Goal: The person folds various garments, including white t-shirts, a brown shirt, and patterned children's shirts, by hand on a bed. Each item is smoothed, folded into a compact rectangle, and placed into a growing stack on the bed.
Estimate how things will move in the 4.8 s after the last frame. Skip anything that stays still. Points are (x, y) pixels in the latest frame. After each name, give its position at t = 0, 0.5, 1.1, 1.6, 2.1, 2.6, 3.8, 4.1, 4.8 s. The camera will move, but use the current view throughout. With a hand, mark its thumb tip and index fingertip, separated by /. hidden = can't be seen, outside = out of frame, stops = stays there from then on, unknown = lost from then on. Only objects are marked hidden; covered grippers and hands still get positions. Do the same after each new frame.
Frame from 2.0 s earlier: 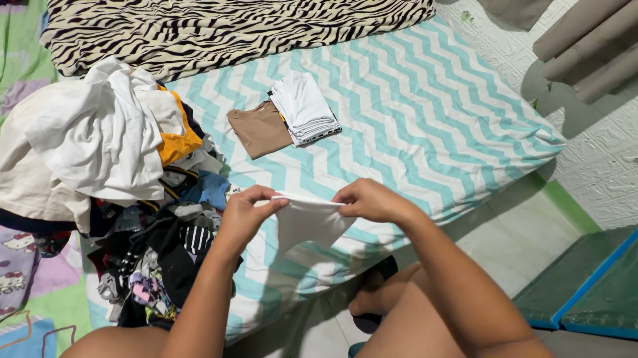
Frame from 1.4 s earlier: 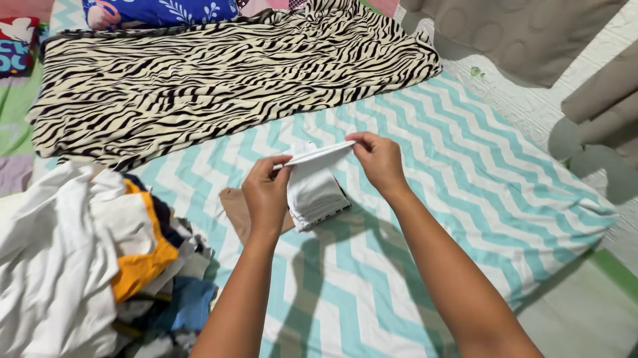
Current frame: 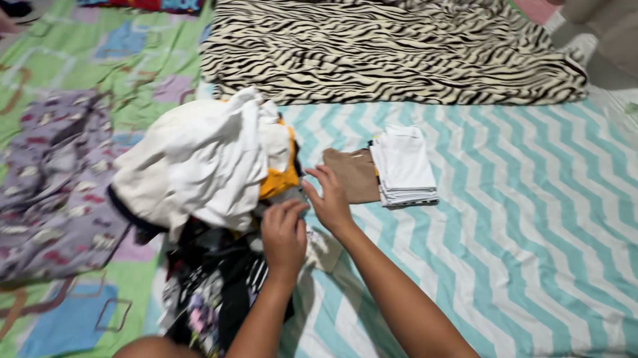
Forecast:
white t-shirt: (219, 159) (231, 158) (329, 302) (367, 300) (345, 307) (365, 319) (361, 262) (356, 278) (388, 334)
left hand: (299, 221)/(303, 208) (223, 247)/(215, 233) (290, 260)/(337, 262) (347, 304)/(380, 300) (322, 289)/(350, 278) (297, 275)/(315, 269) (316, 316)/(319, 314) (314, 339)/(322, 321) (392, 299)/(384, 283)
right hand: (305, 187)/(310, 172) (218, 174)/(207, 151) outside (413, 306)/(394, 286) (385, 322)/(387, 302) (436, 304)/(427, 303) (433, 276)/(443, 260) (405, 298)/(433, 296) (400, 314)/(397, 290)

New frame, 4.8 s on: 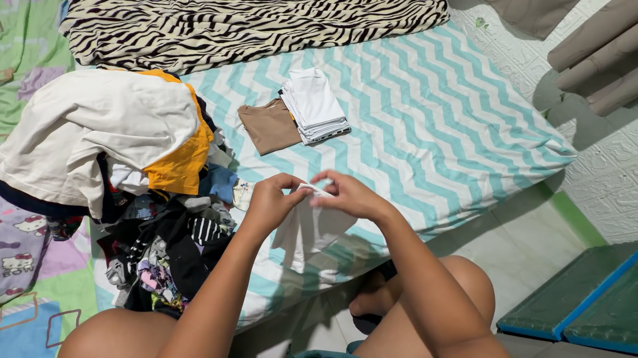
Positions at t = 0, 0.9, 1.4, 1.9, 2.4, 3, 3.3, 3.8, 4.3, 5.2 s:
white t-shirt: (311, 217) (325, 77) (312, 95) (312, 107) (309, 97) stops
cream shirt with orange sleeves: (105, 134) (105, 134) (105, 134) (105, 134) (105, 134) (112, 124) (95, 130) (287, 200) (286, 218) (289, 207)
left hand: (309, 191)/(303, 185) (306, 91)/(305, 87) (320, 139)/(315, 124) (324, 157)/(319, 134) (273, 177)/(272, 159) (169, 209)/(150, 191) (186, 198)/(147, 166) (274, 182)/(279, 168) (280, 264)/(278, 266) (226, 223)/(219, 230)
right hand: (317, 201)/(315, 189) (353, 92)/(346, 85) (327, 105)/(324, 96) (301, 123)/(308, 101) (284, 148)/(292, 135) (153, 167)/(160, 158) (195, 128)/(195, 128) (301, 207)/(301, 202) (275, 214)/(272, 189) (362, 178)/(359, 186)

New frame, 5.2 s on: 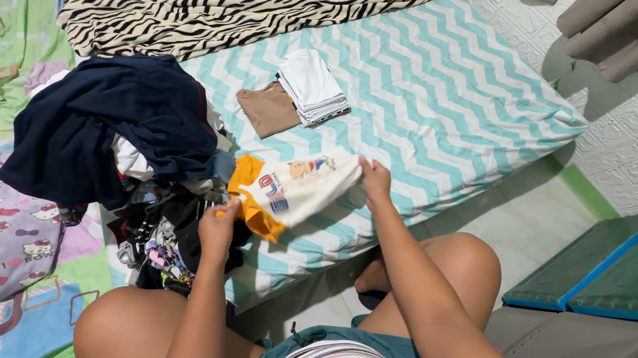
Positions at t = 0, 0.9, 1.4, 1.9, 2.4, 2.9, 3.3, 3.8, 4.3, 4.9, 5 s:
cream shirt with orange sleeves: (294, 187) (300, 201) (304, 201) (303, 184) (304, 190) (304, 188) (269, 194) (270, 193) (272, 183) (277, 137) (277, 124)
left hand: (237, 203)/(231, 211) (262, 208)/(239, 198) (285, 249)/(263, 248) (247, 182)/(249, 184) (298, 194)/(281, 177) (297, 200)/(282, 178) (249, 167)/(257, 169) (266, 192)/(258, 177) (275, 182)/(274, 190) (267, 134)/(259, 122) (266, 120)/(256, 108)
right hand: (362, 157)/(359, 166) (347, 189)/(362, 175) (353, 197)/(374, 199) (370, 161)/(370, 166) (317, 185)/(324, 168) (344, 179)/(369, 172) (266, 181)/(273, 166) (274, 195)/(279, 174) (281, 182)/(278, 179) (294, 132)/(295, 130) (296, 118)/(300, 112)

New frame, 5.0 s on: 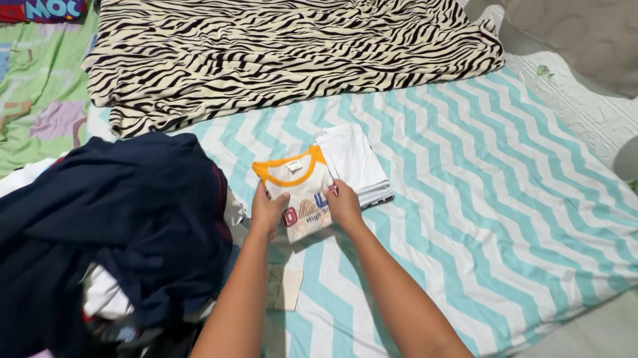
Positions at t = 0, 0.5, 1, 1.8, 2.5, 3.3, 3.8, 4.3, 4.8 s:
navy shirt with red collar: (115, 224) (115, 224) (115, 224) (91, 243) outside outside (335, 296) (333, 290) (340, 299)
left hand: (288, 195)/(277, 176) (288, 194)/(262, 181) (251, 243)/(241, 224) (184, 281)/(138, 284) outside outside/(404, 350) (271, 332)/(248, 317) (327, 353)/(310, 340) (263, 346)/(259, 339)
right hand: (326, 190)/(332, 182) (322, 196)/(317, 176) (227, 190)/(222, 179) (209, 308)/(215, 295) (347, 324)/(328, 310) (396, 318)/(343, 318) (424, 248)/(415, 246) (364, 279)/(374, 270) (420, 283)/(426, 281)

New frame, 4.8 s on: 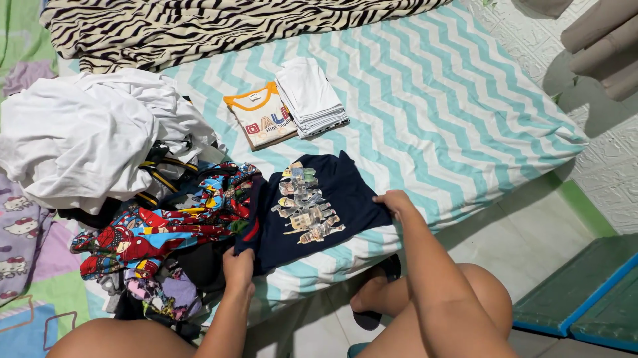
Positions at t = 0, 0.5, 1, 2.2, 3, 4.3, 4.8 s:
navy shirt with red collar: (309, 209) (300, 192) (321, 195) (333, 186) (302, 194) (284, 149) (300, 189)
left hand: (250, 245)/(247, 244) (208, 213)/(211, 208) (195, 162)/(194, 159) (269, 191)/(267, 189) (284, 176)/(286, 179) (244, 149)/(288, 146) (285, 202)/(287, 206)
right hand: (376, 199)/(382, 199) (391, 164)/(389, 161) (453, 126)/(456, 131) (414, 170)/(414, 170) (323, 173)/(333, 160) (302, 180)/(289, 164) (322, 186)/(334, 180)

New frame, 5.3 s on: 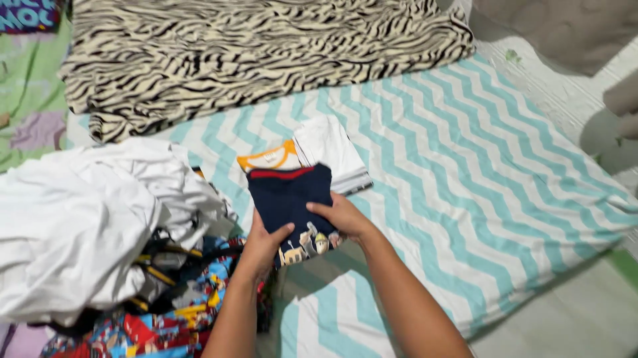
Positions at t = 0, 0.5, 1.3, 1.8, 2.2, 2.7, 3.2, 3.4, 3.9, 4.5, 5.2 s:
navy shirt with red collar: (294, 211) (265, 155) (263, 172) stops
dark multicolor cartoon-grid shirt: (248, 268) (248, 268) (245, 268) (281, 289) (327, 262) (326, 267) (340, 261) (315, 249) (302, 279) (286, 290) (324, 255)
red and blue superhero garment: (164, 323) (164, 323) (164, 323) (164, 323) (147, 349) outside outside outside outside hidden hidden
left hand: (293, 227)/(272, 194) (262, 180)/(240, 170) (237, 301)/(216, 277) (265, 342)/(240, 289) (238, 329)/(223, 294) (273, 338)/(259, 297) (310, 317)/(307, 275) (307, 292)/(297, 255) (197, 285)/(206, 283) (181, 300)/(193, 293) (258, 354)/(252, 355)
right hand: (310, 208)/(307, 200) (289, 162)/(295, 143) (244, 262)/(252, 234) (295, 274)/(283, 276) (395, 257)/(371, 259) (418, 270)/(384, 267) (413, 266)/(381, 245) (399, 307)/(354, 254) (360, 292)/(344, 282) (338, 293)/(348, 285) (402, 241)/(403, 235)

